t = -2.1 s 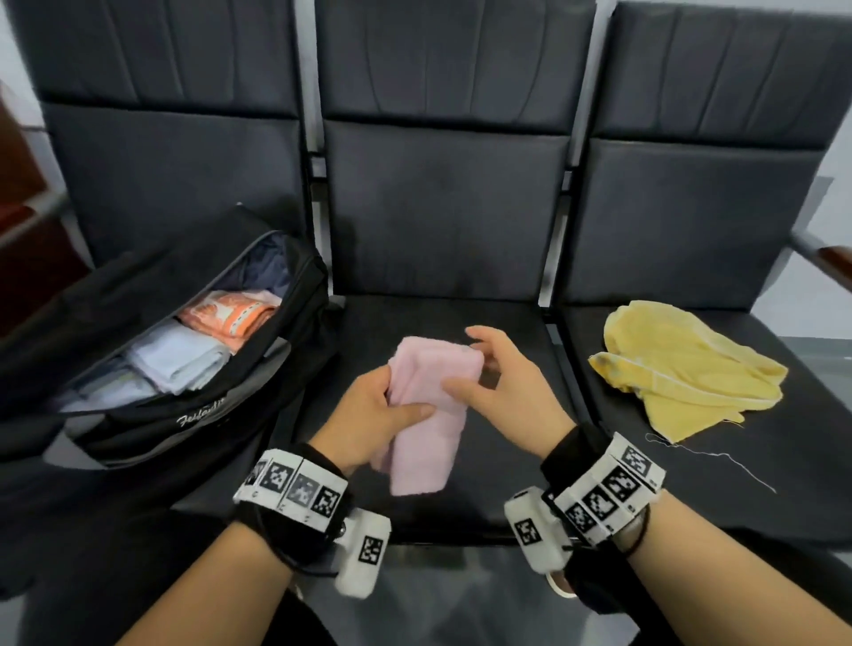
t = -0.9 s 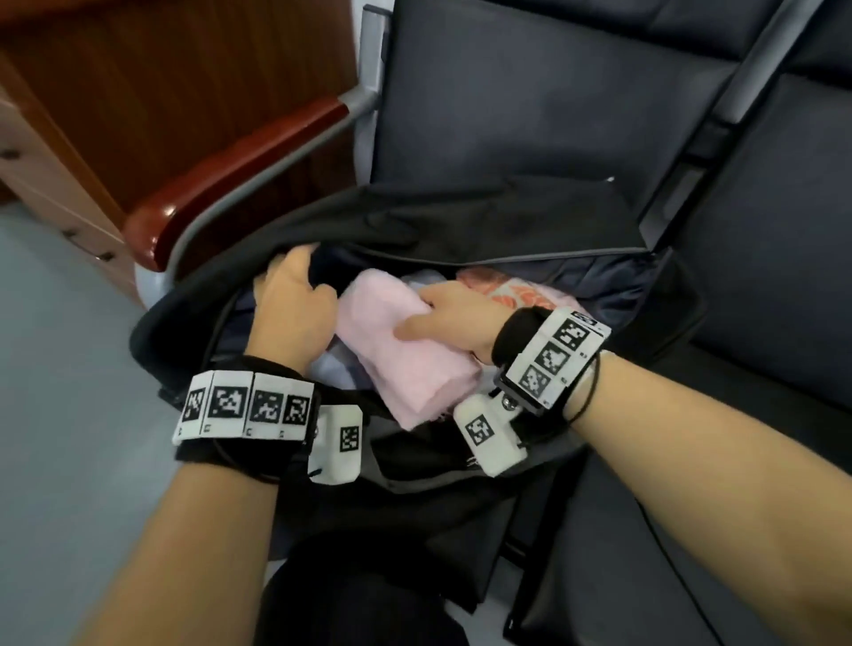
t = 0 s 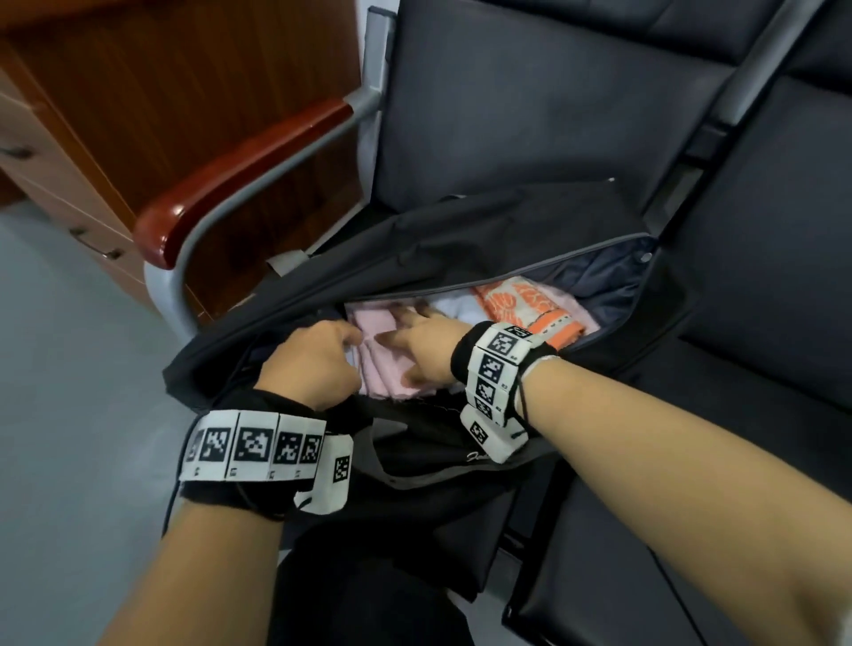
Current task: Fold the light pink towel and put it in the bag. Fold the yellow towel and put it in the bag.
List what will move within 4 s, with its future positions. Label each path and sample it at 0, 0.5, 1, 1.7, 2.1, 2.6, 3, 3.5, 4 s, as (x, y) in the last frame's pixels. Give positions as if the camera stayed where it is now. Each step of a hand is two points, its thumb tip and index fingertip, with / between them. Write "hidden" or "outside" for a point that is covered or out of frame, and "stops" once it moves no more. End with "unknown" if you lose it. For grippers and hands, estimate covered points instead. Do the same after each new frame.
light pink towel: (382, 352) (424, 379) stops
left hand: (345, 371)/(362, 335) (773, 463)/(809, 456) outside outside outside outside (774, 506)/(783, 576) outside outside
right hand: (408, 381)/(376, 335) outside outside unknown

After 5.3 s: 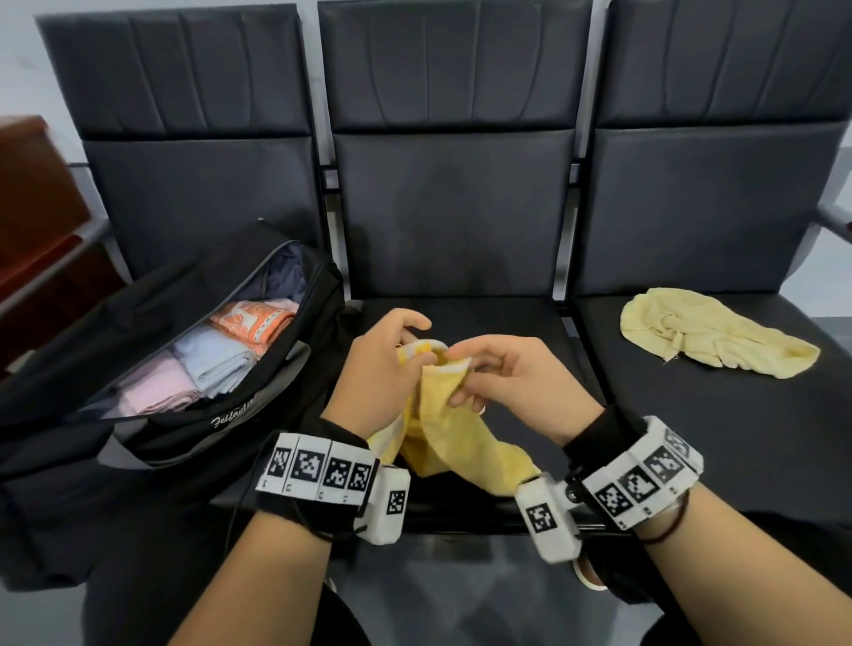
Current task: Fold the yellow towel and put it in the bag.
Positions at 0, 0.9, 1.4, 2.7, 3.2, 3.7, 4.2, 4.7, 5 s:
yellow towel with white trim: (446, 426) (446, 433) (402, 406) (436, 395) (448, 316) (447, 458) (451, 432) stops
left hand: (430, 353)/(429, 327) (432, 375)/(445, 358) (331, 310)/(351, 290) (298, 290)/(306, 286) (289, 308)/(303, 299) (318, 444)/(337, 439) (346, 384)/(359, 379) (348, 432)/(362, 432) (365, 427)/(373, 418)
right hand: (471, 382)/(448, 364) (438, 371)/(436, 376) (496, 446)/(512, 442) (560, 259)/(556, 254) (588, 303)/(594, 298) (561, 416)/(558, 417) (538, 370)/(536, 364) (533, 420)/(536, 421) (523, 399)/(515, 393)

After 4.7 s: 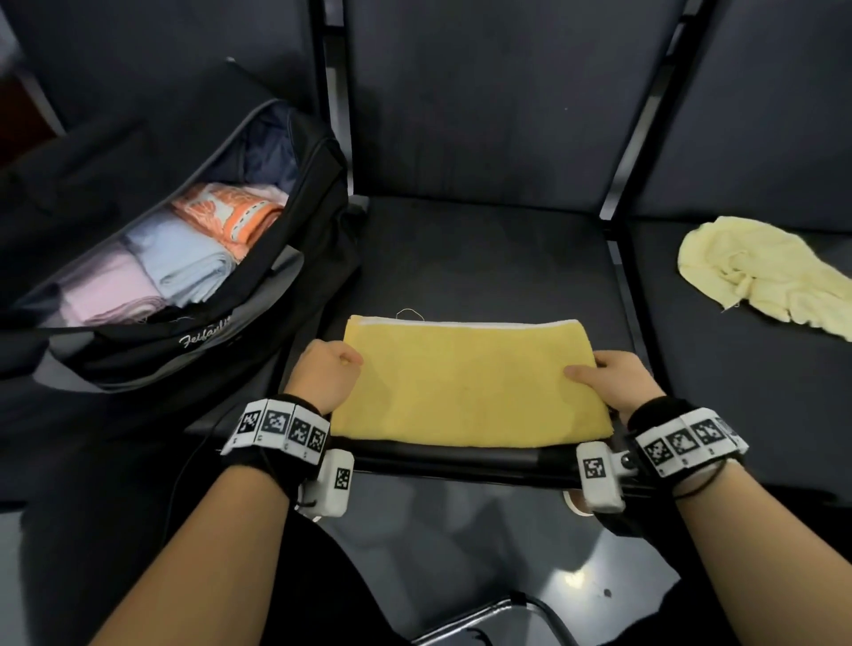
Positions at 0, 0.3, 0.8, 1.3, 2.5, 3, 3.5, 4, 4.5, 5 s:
yellow towel with white trim: (469, 382) (476, 381) (423, 379) (416, 375) (431, 362) (446, 381) (445, 390) (441, 385) (381, 344) (246, 229)
left hand: (349, 363)/(365, 363) (370, 360)/(379, 349) (393, 377)/(394, 355) (352, 368)/(360, 334) (388, 394)/(390, 375) (397, 362)/(377, 377) (395, 369)/(382, 366) (399, 385)/(397, 339) (400, 334)/(394, 300) (171, 206)/(187, 216)
right hand: (567, 368)/(569, 369) (568, 349)/(557, 339) (417, 367)/(422, 333) (430, 434)/(416, 410) (474, 380)/(472, 363) (483, 367)/(492, 356) (473, 378)/(485, 376) (462, 372)/(474, 354) (373, 309)/(369, 230) (237, 224)/(247, 193)

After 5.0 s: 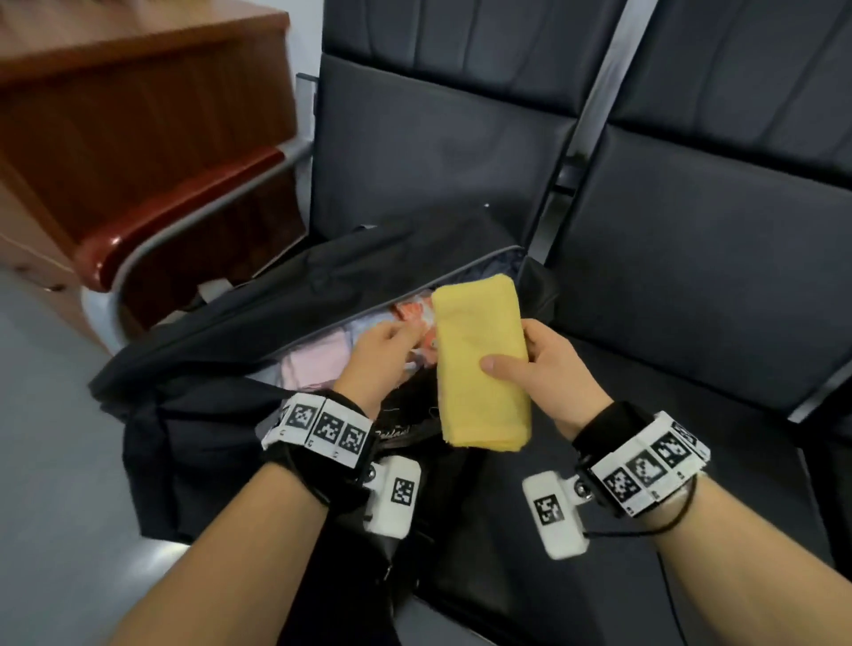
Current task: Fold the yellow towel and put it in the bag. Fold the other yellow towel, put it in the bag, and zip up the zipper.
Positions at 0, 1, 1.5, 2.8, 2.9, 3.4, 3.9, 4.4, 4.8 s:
yellow towel with white trim: (481, 362) (403, 322) (407, 329) stops
pale yellow towel: outside outside outside outside outside outside (816, 576) (718, 553) (562, 479)
left hand: (421, 321)/(428, 332) (370, 286)/(358, 243) (501, 334)/(508, 324) (789, 490)/(808, 481) (807, 511)/(826, 486) (684, 563)/(703, 570) (733, 599)/(748, 607) (704, 509)/(716, 527) (504, 374)/(498, 373)
right hand: (481, 361)/(492, 332) (403, 342)/(399, 306) (578, 342)/(570, 328) outside outside (746, 602)/(708, 547) (738, 610)/(762, 623) (733, 609)/(750, 633) outside

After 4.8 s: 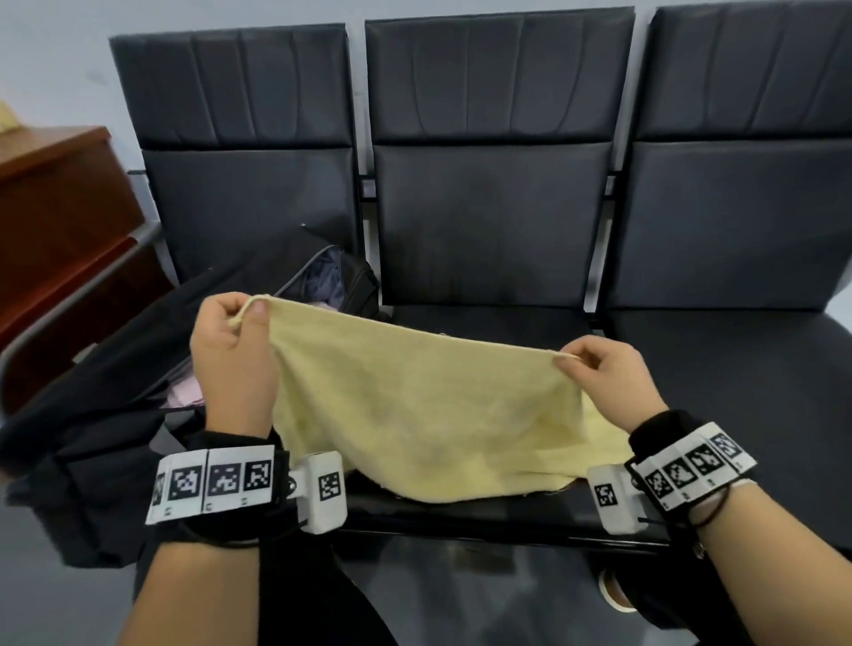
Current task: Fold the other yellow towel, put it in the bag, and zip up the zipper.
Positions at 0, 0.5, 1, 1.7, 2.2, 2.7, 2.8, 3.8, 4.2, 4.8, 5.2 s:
pale yellow towel: (433, 406) (458, 431) (493, 444) (442, 385) (441, 428) (442, 446) (441, 447) (402, 409) (392, 388) (433, 337) (447, 366)
left hand: (256, 303)/(256, 306) (351, 357)/(371, 341) (479, 395)/(474, 395) (317, 272)/(316, 279) (428, 354)/(448, 344) (449, 380)/(464, 361) (451, 386)/(466, 363) (342, 319)/(354, 308) (280, 297)/(297, 283) (243, 270)/(262, 248) (306, 270)/(317, 262)
right hand: (558, 359)/(562, 366) (519, 363)/(519, 378) (479, 392)/(471, 396) (562, 381)/(555, 387) (494, 384)/(479, 379) (456, 375)/(462, 378) (455, 374)/(460, 379) (510, 443)/(504, 428) (533, 373)/(534, 375) (609, 251)/(607, 237) (580, 241)/(572, 242)

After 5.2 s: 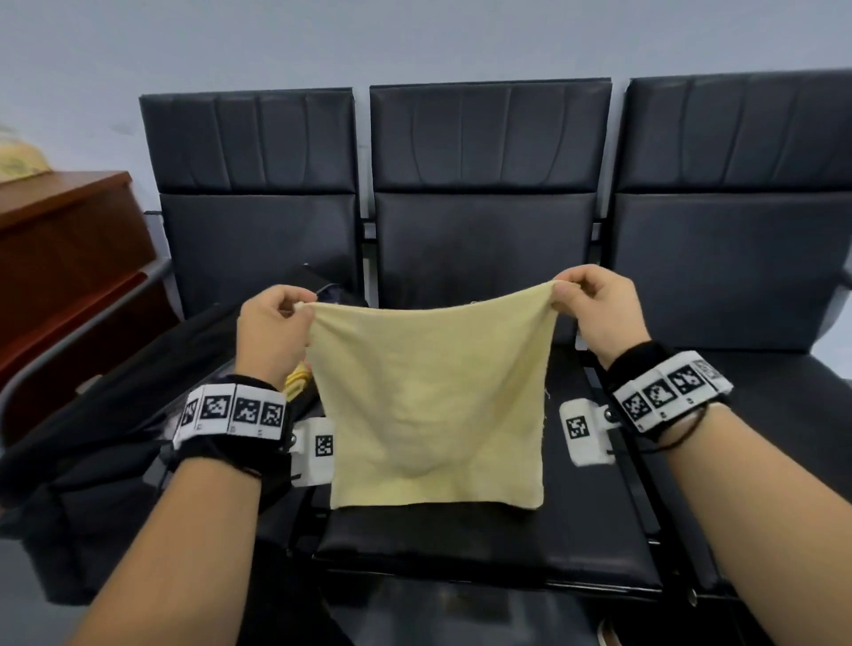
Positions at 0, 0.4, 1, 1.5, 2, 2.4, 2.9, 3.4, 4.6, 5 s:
pale yellow towel: (433, 402) (445, 335) (460, 474) (457, 460) (456, 465) (472, 474) (439, 466) (430, 469) (426, 461) (430, 458)
left hand: (305, 310)/(316, 302) (297, 309)/(307, 299) (342, 445)/(349, 442) (354, 411)/(361, 407) (359, 453)/(364, 444) (375, 464)/(383, 455) (399, 446)/(408, 448) (400, 469)/(404, 446) (407, 489)/(417, 489) (392, 489)/(400, 487)
right hand: (561, 287)/(553, 287) (605, 295)/(594, 293) (578, 431)/(573, 438) (555, 401)/(551, 402) (537, 441)/(544, 439) (561, 452)/(571, 463) (466, 430)/(460, 424) (447, 472)/(440, 453) (463, 514)/(445, 483) (474, 491)/(464, 477)

